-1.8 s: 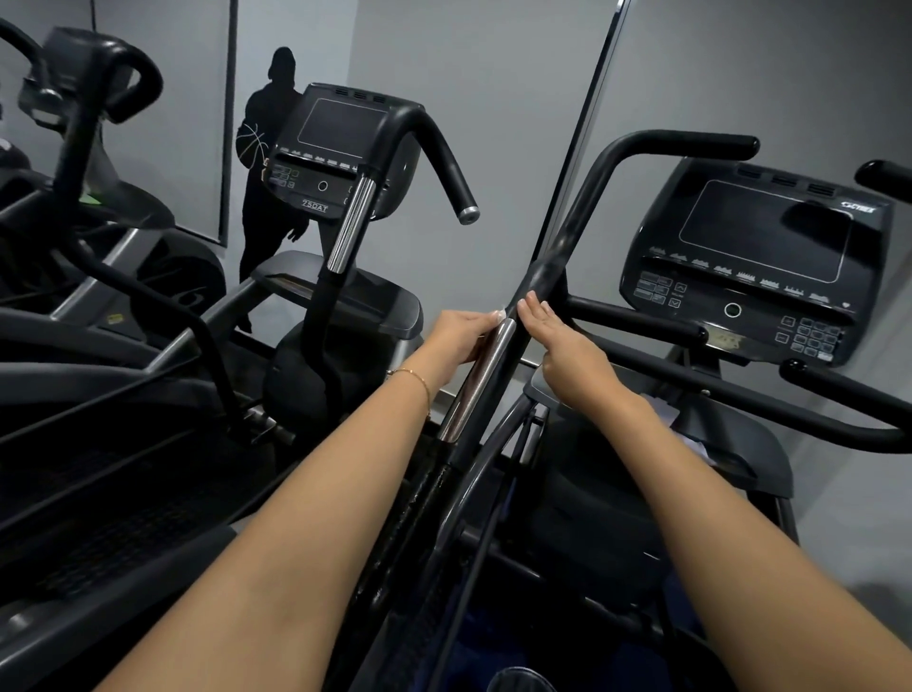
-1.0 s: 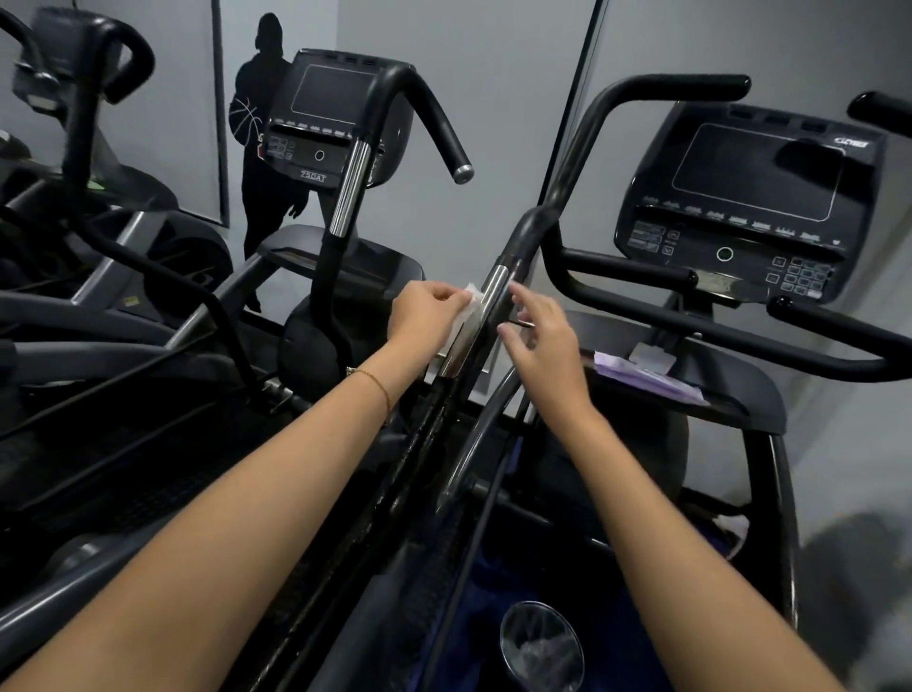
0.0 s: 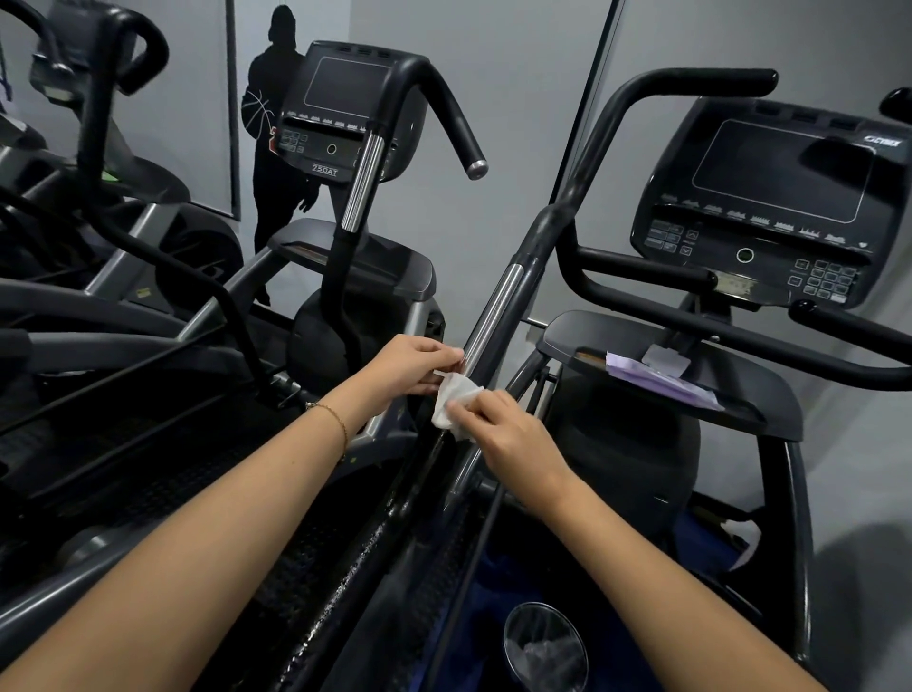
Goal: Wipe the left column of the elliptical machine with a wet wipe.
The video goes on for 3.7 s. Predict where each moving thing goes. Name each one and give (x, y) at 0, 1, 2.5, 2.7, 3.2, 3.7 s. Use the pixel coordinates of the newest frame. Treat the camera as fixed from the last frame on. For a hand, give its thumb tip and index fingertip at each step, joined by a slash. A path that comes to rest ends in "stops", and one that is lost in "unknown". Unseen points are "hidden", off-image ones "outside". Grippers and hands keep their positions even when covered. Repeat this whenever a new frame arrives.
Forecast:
white wet wipe: (453, 399) (437, 434) (436, 439) (445, 417) (448, 413) (441, 425)
left hand: (460, 351)/(466, 361) (478, 363)/(467, 358) (401, 511)/(404, 451) stops
right hand: (473, 437)/(452, 413) (450, 460)/(437, 443) (449, 462)/(433, 454) (456, 431)/(436, 428) (456, 425)/(437, 436) (441, 438)/(430, 438)

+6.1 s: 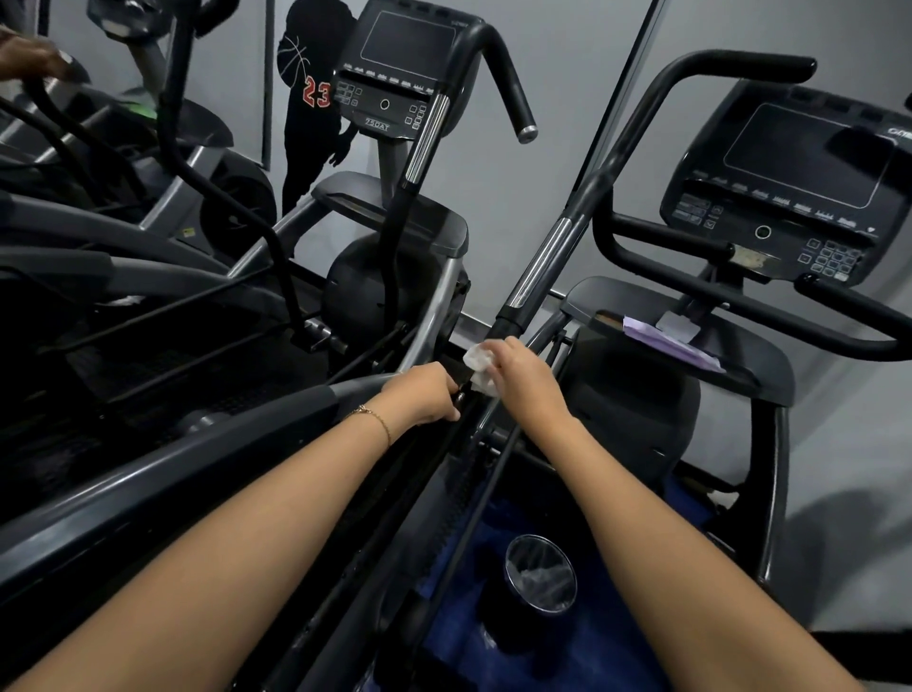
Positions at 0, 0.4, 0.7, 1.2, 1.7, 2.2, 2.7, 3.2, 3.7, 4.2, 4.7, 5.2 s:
white wet wipe: (480, 365) (481, 357) (483, 357) (478, 344) (476, 361) (472, 384) (465, 400) (457, 406) (462, 408) (451, 415) (447, 431) (445, 424)
left hand: (459, 413)/(456, 389) (458, 414)/(456, 392) (459, 412)/(459, 390) (476, 347)/(482, 349) (471, 364)/(470, 360) (465, 380)/(465, 383) (448, 390)/(454, 393) (441, 396)/(447, 401) (437, 394)/(448, 396) (439, 409)/(444, 409) (436, 416)/(439, 425) (433, 415)/(437, 422)
right hand: (490, 373)/(482, 357) (492, 366)/(482, 362) (485, 364)/(497, 376) (486, 345)/(482, 338) (535, 348)/(512, 298) (537, 347)/(511, 297) (534, 350)/(509, 297) (518, 386)/(487, 333) (512, 380)/(487, 332) (511, 381)/(486, 332) (488, 434)/(456, 385) (494, 433)/(460, 382)

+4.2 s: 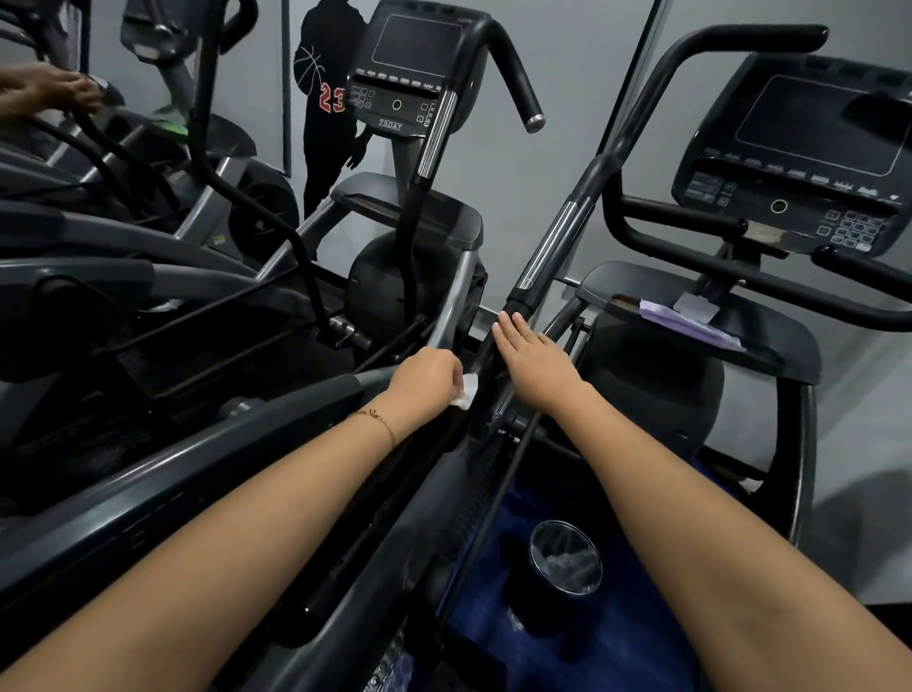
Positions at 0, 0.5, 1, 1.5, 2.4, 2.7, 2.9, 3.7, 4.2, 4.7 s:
white wet wipe: (466, 390) (462, 403) (460, 397) (447, 401) (442, 404) (444, 410) (448, 396) (463, 379) (448, 396) (430, 420)
left hand: (454, 384)/(459, 385) (451, 390)/(455, 399) (448, 389)/(452, 396) (456, 383)/(457, 387) (423, 446)/(420, 431) (423, 447)/(419, 430) (421, 450)/(415, 432) (423, 450)/(418, 435) (425, 446)/(420, 430) (422, 447)/(413, 440)
right hand: (521, 358)/(497, 312) (502, 407)/(470, 362) (507, 406)/(473, 359) (458, 385)/(459, 351) (462, 418)/(445, 408) (465, 424)/(446, 416) (464, 415)/(451, 406) (476, 388)/(463, 398) (460, 408)/(455, 412) (446, 438)/(447, 442)

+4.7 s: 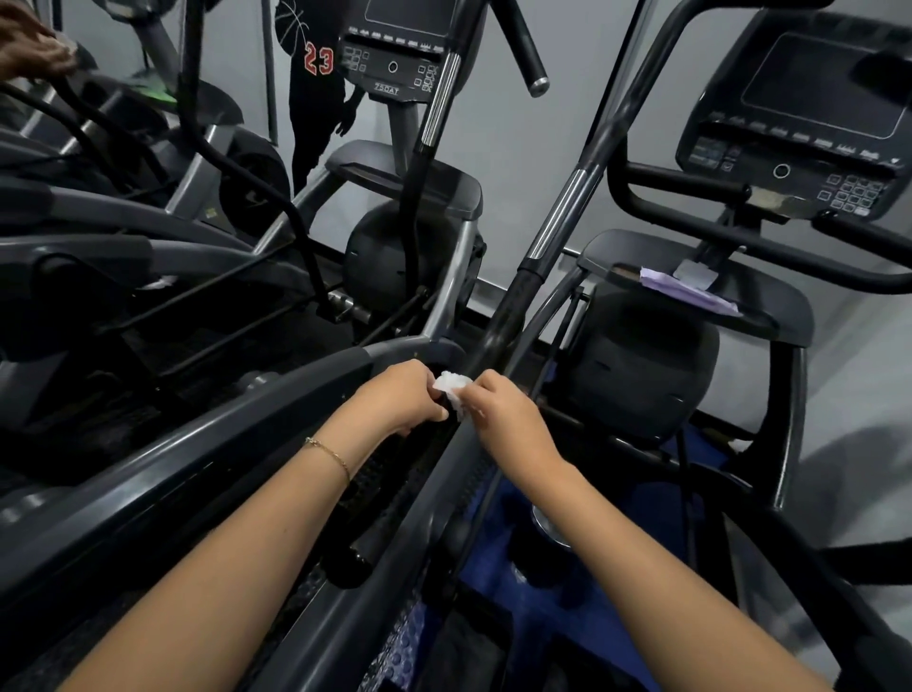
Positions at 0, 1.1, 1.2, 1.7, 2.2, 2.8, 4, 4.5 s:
white wet wipe: (452, 387) (439, 405) (448, 392) (455, 386) (438, 411) (446, 403) (426, 434) (413, 463)
left hand: (444, 412)/(437, 406) (430, 416)/(442, 406) (430, 417)/(442, 404) (432, 415)/(440, 399) (428, 417)/(443, 404) (416, 436)/(429, 413) (403, 454)/(420, 432) (405, 454)/(418, 436)
right hand: (469, 403)/(468, 407) (459, 421)/(444, 427) (466, 405)/(453, 412) (476, 400)/(469, 407) (453, 424)/(444, 439) (462, 415)/(453, 419) (442, 449)/(430, 451) (433, 477)/(417, 473)

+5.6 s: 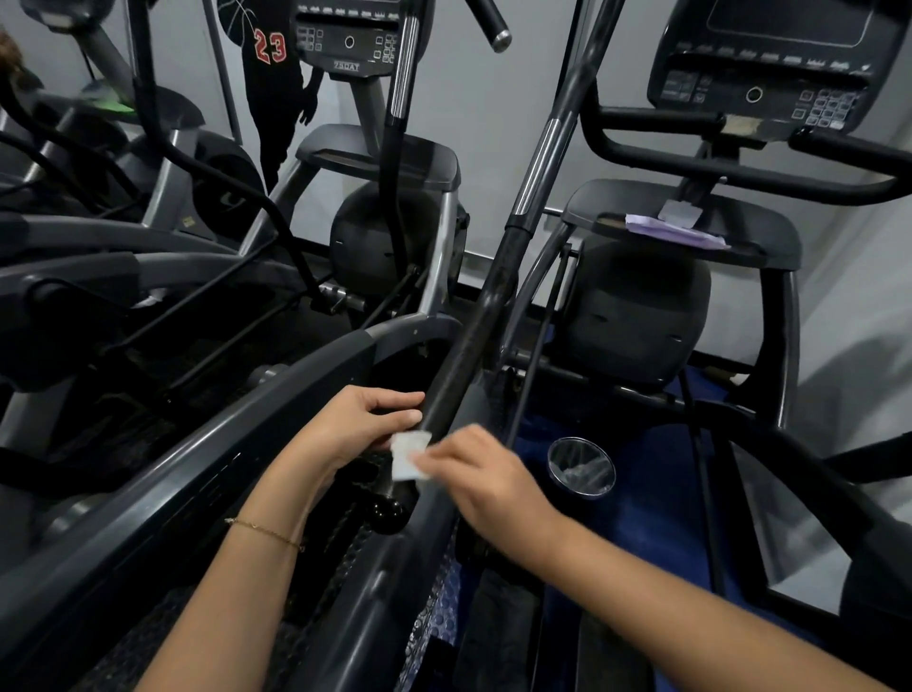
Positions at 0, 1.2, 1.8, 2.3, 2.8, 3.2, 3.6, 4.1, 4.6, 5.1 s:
white wet wipe: (409, 455) (444, 285) (514, 227) (513, 232) (495, 274) (502, 254) (484, 291) (480, 300) stops
left hand: (422, 415)/(431, 395) (445, 282)/(443, 288) (511, 238)/(517, 222) (511, 238)/(516, 248) (493, 281)/(497, 289) (501, 263)/(509, 276) (480, 284)/(476, 286) (482, 300)/(472, 318) (488, 294)/(474, 310) (487, 292)/(472, 307)
right hand: (434, 456)/(413, 450) (485, 262)/(474, 256) (555, 221)/(520, 189) (561, 225)/(521, 188) (562, 225)/(522, 188) (560, 228)/(520, 189) (560, 228)/(520, 189) (536, 265)/(505, 227) stops

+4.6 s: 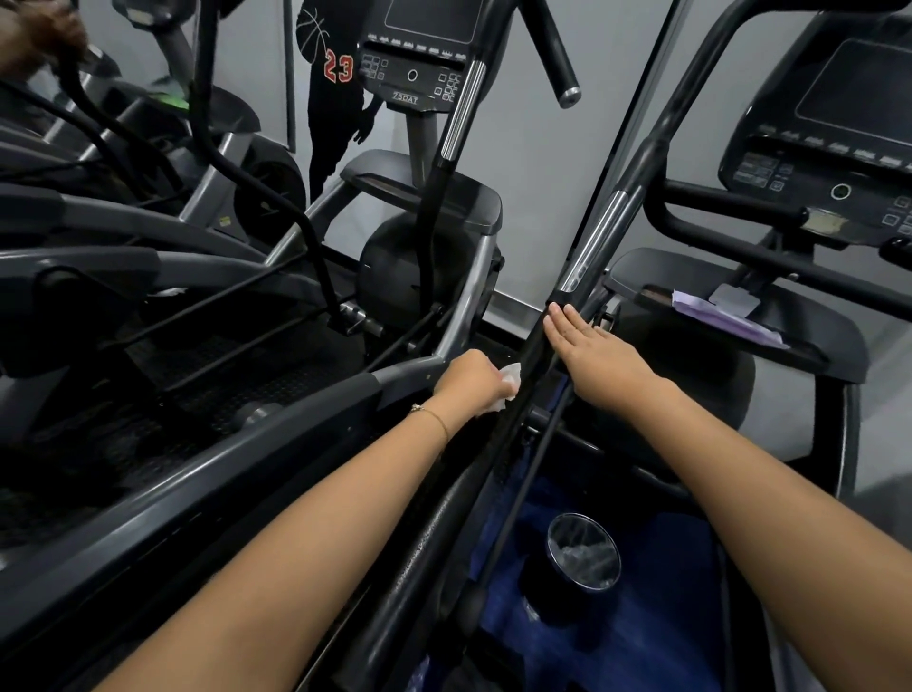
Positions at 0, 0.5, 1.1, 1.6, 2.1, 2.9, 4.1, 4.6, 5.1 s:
white wet wipe: (506, 384) (511, 381) (505, 396) (493, 402) (479, 418) (475, 426) (469, 441) (451, 464) (460, 456)
left hand: (515, 377)/(497, 391) (515, 374)/(494, 386) (510, 392)/(488, 408) (504, 400)/(476, 411) (490, 420)/(469, 434) (488, 422)/(464, 420) (478, 437)/(450, 451) (464, 466)/(445, 480) (474, 453)/(448, 473)
right hand: (583, 357)/(548, 305) (580, 356)/(546, 305) (576, 356)/(545, 308) (553, 397)/(523, 347) (555, 395)/(521, 348) (561, 392)/(521, 348) (559, 398)/(523, 349) (553, 447)/(504, 387) (545, 432)/(503, 382)

